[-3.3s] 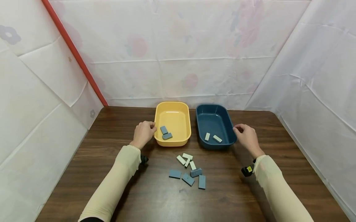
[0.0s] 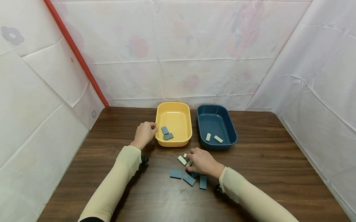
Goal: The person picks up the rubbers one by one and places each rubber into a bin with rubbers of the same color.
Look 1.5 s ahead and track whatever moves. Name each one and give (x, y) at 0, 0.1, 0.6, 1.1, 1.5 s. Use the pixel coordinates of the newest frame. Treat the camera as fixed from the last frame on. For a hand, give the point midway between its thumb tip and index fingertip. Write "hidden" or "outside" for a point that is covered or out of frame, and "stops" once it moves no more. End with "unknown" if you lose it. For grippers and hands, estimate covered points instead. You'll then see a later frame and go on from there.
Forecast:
white rectangular rubber: (189, 163) (190, 163) (195, 157) (200, 142) (212, 131)
right hand: (182, 165) (182, 165) (185, 158) (193, 145) (206, 133)

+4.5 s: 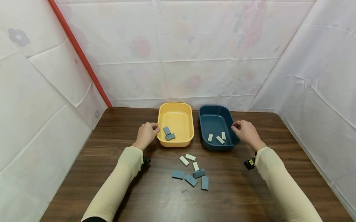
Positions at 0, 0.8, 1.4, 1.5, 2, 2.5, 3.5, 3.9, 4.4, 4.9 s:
left hand: (154, 126) (154, 126) (153, 126) (154, 126) (160, 129) (172, 151) (177, 175) (176, 175) (175, 175) (174, 171)
right hand: (228, 127) (233, 135) (233, 136) (233, 136) (233, 135) (233, 134) (233, 135) (233, 136) stops

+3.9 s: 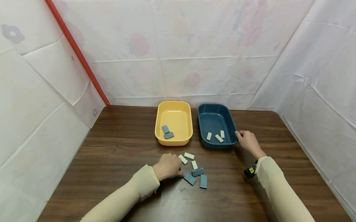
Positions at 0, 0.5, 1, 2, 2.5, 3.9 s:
blue-grey rectangular rubber: hidden hidden hidden (176, 147) (174, 134) (177, 134)
left hand: (175, 174) (173, 174) (173, 170) (172, 149) (171, 136) (173, 137)

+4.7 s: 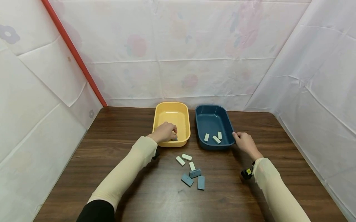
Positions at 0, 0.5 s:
left hand: (172, 137) (169, 128)

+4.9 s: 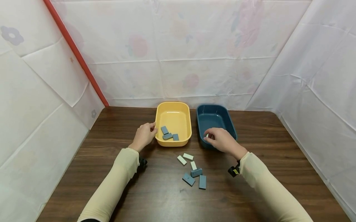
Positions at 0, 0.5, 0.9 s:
right hand: (199, 138) (188, 148) (183, 155)

